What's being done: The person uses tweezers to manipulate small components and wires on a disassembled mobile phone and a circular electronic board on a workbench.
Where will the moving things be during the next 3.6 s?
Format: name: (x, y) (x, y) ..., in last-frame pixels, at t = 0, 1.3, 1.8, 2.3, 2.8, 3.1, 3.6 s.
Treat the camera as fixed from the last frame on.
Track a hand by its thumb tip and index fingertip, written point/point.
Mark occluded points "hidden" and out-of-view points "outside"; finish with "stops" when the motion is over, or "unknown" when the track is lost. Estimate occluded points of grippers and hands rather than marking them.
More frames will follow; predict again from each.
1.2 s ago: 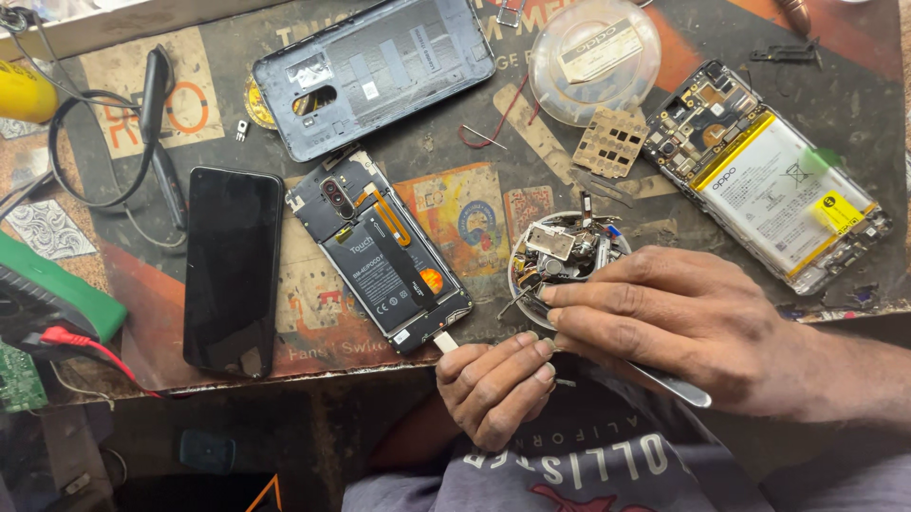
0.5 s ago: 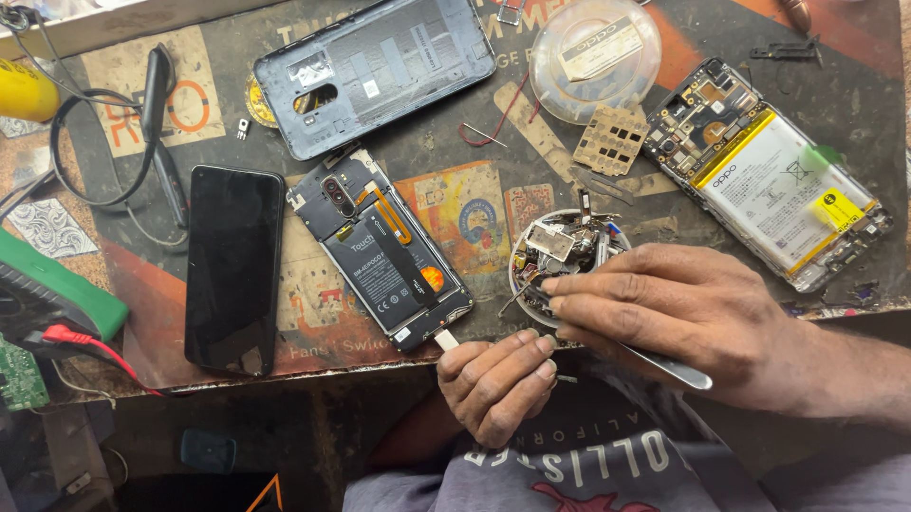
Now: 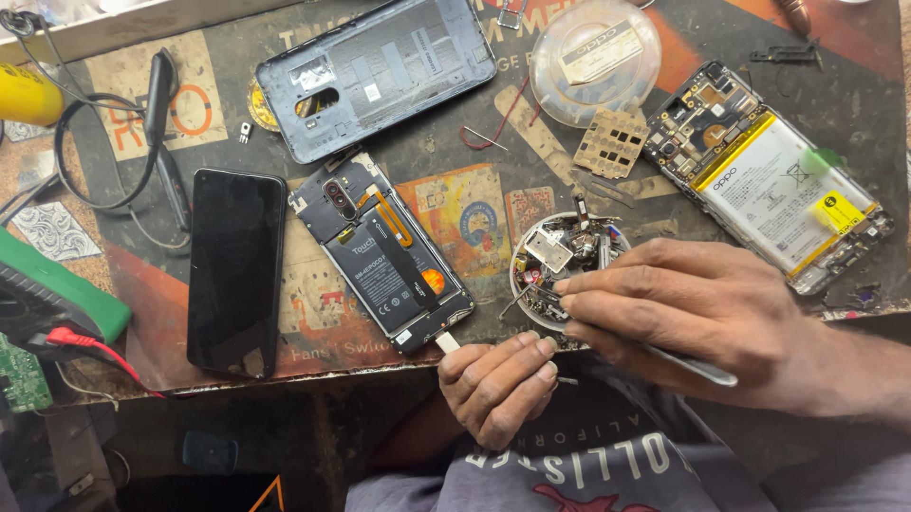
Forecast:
metal tweezers: (663, 354) (664, 343) (663, 344) (637, 376) (585, 327) (588, 324) (599, 331)
left hand: (554, 374)/(542, 371) (562, 368)/(550, 368) (561, 368)/(549, 367) (566, 369)/(551, 367) (557, 368)/(547, 364) (559, 360)/(546, 356) (557, 356)/(543, 352)
right hand: (583, 341)/(569, 304) (593, 323)/(591, 292) (587, 325)/(582, 296) (616, 356)/(593, 330) (630, 379)/(606, 348) (633, 377)/(614, 352) (635, 379)/(622, 358)

